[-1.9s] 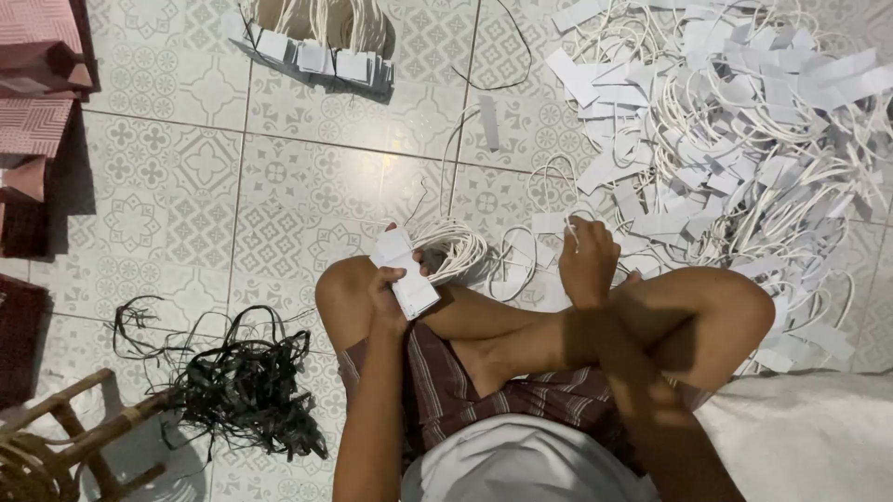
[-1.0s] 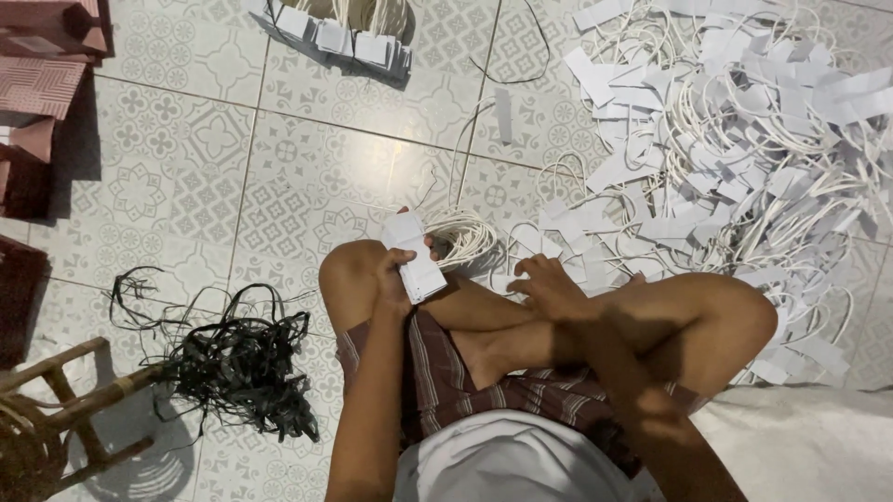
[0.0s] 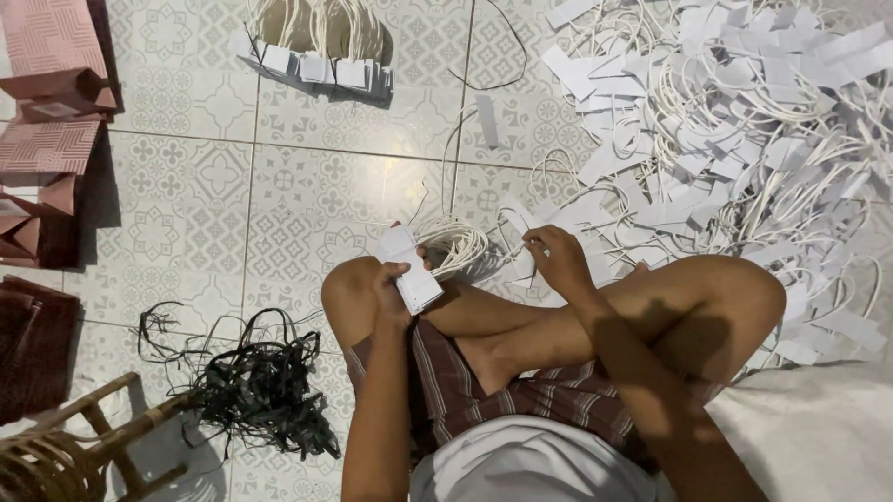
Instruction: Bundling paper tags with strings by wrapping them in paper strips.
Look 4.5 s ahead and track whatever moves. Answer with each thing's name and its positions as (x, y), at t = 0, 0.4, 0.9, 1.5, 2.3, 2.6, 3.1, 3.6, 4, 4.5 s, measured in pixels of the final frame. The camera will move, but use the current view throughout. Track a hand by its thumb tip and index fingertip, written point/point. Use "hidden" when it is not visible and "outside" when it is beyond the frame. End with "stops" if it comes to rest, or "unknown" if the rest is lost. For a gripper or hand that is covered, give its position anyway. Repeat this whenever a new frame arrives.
stacked bundle of white paper tags with string loops: (424, 261) (420, 259) (421, 260) (421, 261) (461, 285) (474, 288) (459, 286) (460, 293) (480, 296) (489, 322)
white paper tag with string loop: (520, 233) (544, 207) (585, 232) (546, 260) (536, 254) (514, 289) (518, 300) (527, 309) (523, 329) hidden
left hand: (401, 254)/(420, 235) (387, 256)/(405, 236) (384, 264)/(400, 243) (394, 272)/(409, 252) (459, 290)/(438, 246) (480, 302)/(432, 242) (482, 297)/(421, 263) (491, 321)/(468, 299) (522, 349)/(493, 299) (498, 365)/(443, 265)
right hand: (529, 246)/(524, 241) (548, 221)/(551, 211) (578, 214)/(578, 207) (547, 234)/(549, 220) (578, 250)/(580, 249) (559, 281)/(565, 276) (516, 333)/(528, 317) (532, 328)/(543, 318) (523, 338)/(527, 330) (541, 324)/(603, 289)

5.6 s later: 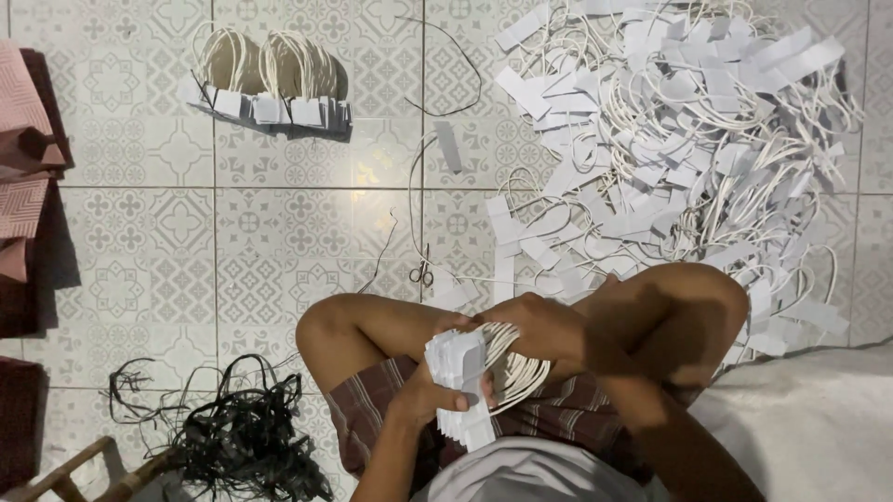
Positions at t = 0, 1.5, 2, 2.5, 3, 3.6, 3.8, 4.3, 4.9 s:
stacked bundle of white paper tags with string loops: (477, 376) (430, 300) (433, 298) (435, 296) (434, 304) (477, 381) (481, 385) (475, 379) (469, 367)
small bunch of white paper tags with string loops: (534, 243) (536, 236) (526, 235) (531, 241) (530, 260) (511, 373) (513, 388) (508, 396) (498, 391)
left hand: (467, 414)/(465, 320) (410, 292)/(424, 292) (413, 290)/(427, 291) (420, 291)/(431, 290) (424, 300)/(429, 290) (434, 419)/(433, 299) (463, 418)/(451, 309) (461, 400)/(438, 311) (474, 396)/(431, 315)
right hand: (521, 342)/(478, 325) (550, 220)/(549, 205) (530, 192)/(524, 194) (523, 202)/(521, 193) (585, 213)/(570, 202) (539, 320)/(532, 302) (540, 320)/(530, 305) (535, 330)/(528, 300) (474, 411)/(477, 347)

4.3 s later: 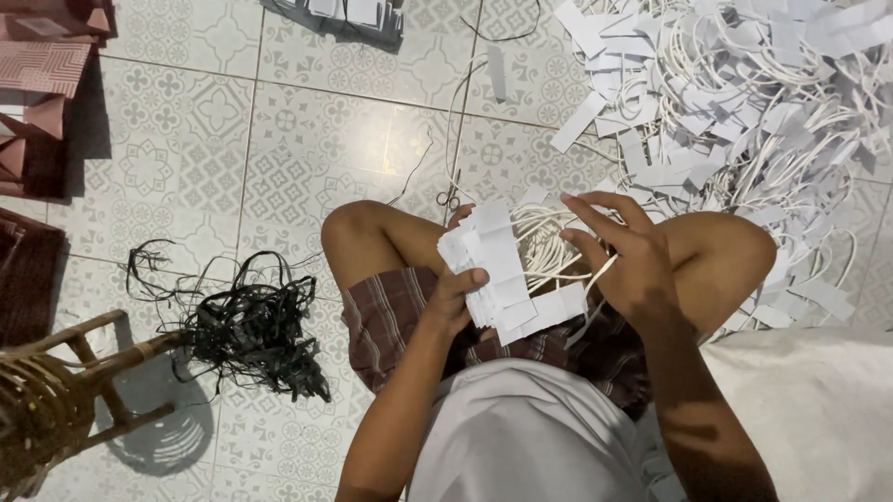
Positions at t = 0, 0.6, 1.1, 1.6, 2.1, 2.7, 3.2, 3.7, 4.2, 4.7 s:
stacked bundle of white paper tags with string loops: (500, 268) (493, 261) (476, 259) (472, 254) (468, 247) (483, 255) (478, 254) (498, 260) (489, 258) (494, 284)
small bunch of white paper tags with string loops: (533, 276) (525, 270) (539, 288) (511, 300) (522, 262) (497, 296) (543, 361) (514, 260) hidden hidden
left hand: (486, 279)/(471, 204) (496, 283)/(462, 211) (466, 265)/(439, 202) (438, 243)/(469, 236) (479, 252)/(457, 215) (474, 270)/(459, 216) (457, 266)/(437, 204) (466, 261)/(475, 224) (487, 288)/(447, 216) (511, 308)/(483, 211)
right hand: (564, 231)/(563, 197) (493, 298)/(510, 228) (560, 264)/(565, 217) (520, 312)/(511, 278) (516, 303)/(524, 250) (486, 320)/(480, 273) (594, 297)/(588, 295) (539, 234)/(552, 200) (493, 304)/(499, 259) (501, 376)/(497, 269)

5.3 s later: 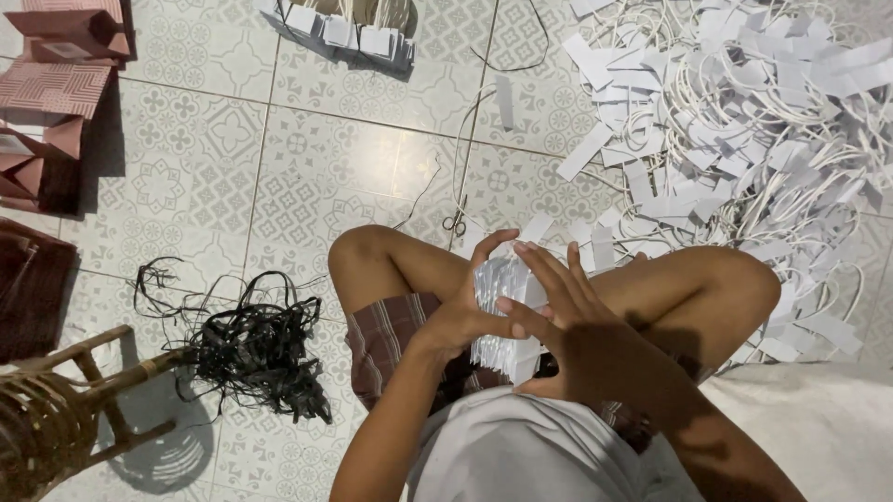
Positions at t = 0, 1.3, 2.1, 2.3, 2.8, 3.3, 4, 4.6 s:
left hand: (521, 337)/(515, 233) (517, 353)/(510, 238) (514, 354)/(505, 235) (514, 350)/(509, 238) (512, 348)/(510, 254) (453, 343)/(463, 246) (461, 325)/(488, 281) (464, 310)/(489, 290)
right hand: (515, 389)/(499, 306) (521, 386)/(492, 323) (519, 384)/(489, 303) (510, 392)/(489, 312) (508, 416)/(472, 320) (593, 344)/(553, 238) (584, 311)/(579, 222) (579, 308)/(592, 221)

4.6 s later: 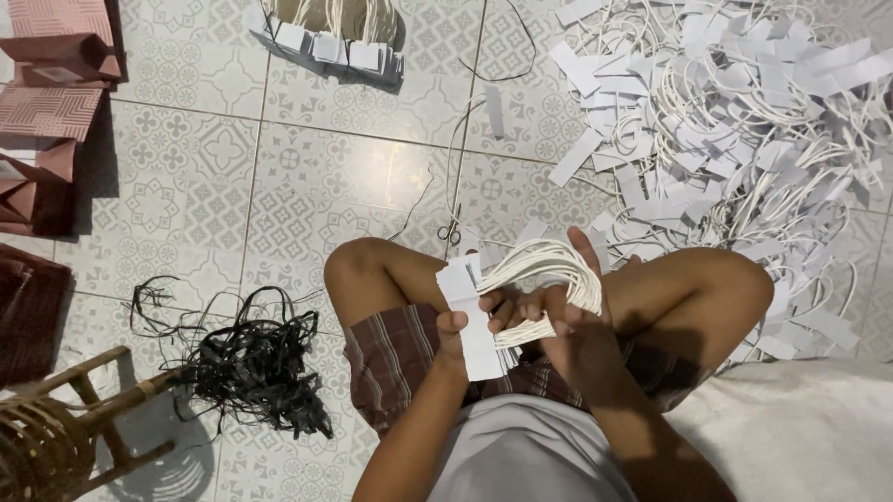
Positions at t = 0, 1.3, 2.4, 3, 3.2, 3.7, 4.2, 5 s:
stacked bundle of white paper tags with string loops: (508, 310) (537, 306) (554, 370) (536, 321) (541, 323) (544, 340) (539, 337) (535, 363)
left hand: (460, 317)/(485, 297) (539, 261)/(535, 260) (543, 464)/(538, 459) (523, 419)/(509, 386) (512, 382)/(502, 384) (536, 430)/(510, 407) (520, 427)/(502, 411) (533, 455)/(506, 421)
right hand: (572, 312)/(583, 225) (482, 366)/(500, 293) (580, 466)/(593, 471) (538, 453)/(550, 397) (548, 406)/(561, 396) (547, 417)/(564, 413) (547, 429)/(549, 410) (558, 451)/(563, 439)

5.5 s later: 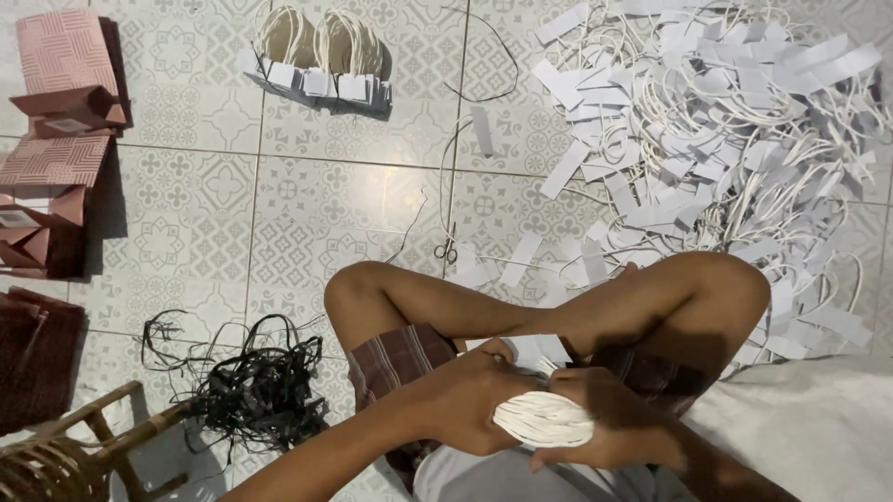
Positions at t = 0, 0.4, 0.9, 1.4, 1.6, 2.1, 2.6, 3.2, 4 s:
stacked bundle of white paper tags with string loops: (537, 390) (532, 376) (531, 307) (528, 324) (520, 321) (511, 327) (519, 344) (517, 307) (525, 329)
left hand: (515, 429)/(522, 418) (515, 386)/(530, 348) (510, 347)/(461, 295) (506, 360)/(512, 306) (508, 349)/(490, 288) (509, 356)/(479, 285) (513, 364)/(489, 294) (522, 335)/(494, 271) (551, 386)/(504, 268)
right hand: (537, 470)/(548, 417) (534, 412)/(532, 362) (575, 319)/(586, 291) (610, 311)/(602, 347) (604, 295)/(594, 323) (544, 318)/(572, 255) (560, 312)/(539, 295) (499, 338)/(525, 264) (511, 307)/(517, 271)

